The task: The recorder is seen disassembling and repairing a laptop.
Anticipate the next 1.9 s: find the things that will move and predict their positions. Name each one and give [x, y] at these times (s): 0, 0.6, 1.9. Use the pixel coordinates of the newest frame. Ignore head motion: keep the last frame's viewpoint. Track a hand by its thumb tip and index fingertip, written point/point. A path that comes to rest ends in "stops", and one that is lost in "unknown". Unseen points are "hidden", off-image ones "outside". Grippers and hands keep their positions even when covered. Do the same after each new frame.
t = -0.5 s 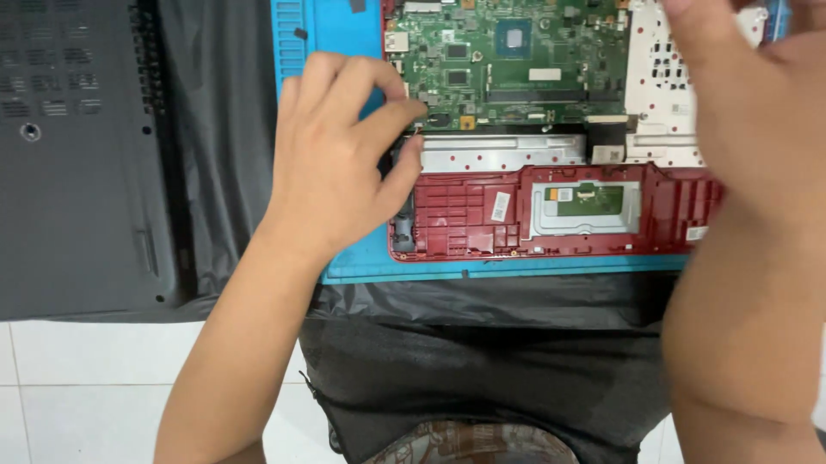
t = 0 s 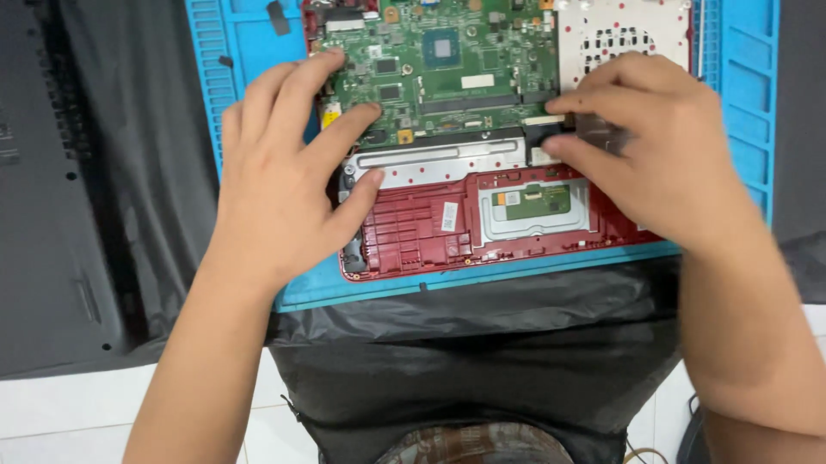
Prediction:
small translucent gray plastic film: [599, 131] [626, 123] [787, 220]
left hand: [374, 176]/[365, 121] [374, 169]/[363, 114] [350, 187]/[365, 127]
right hand: [555, 144]/[557, 108] [609, 146]/[628, 107] [635, 214]/[690, 160]

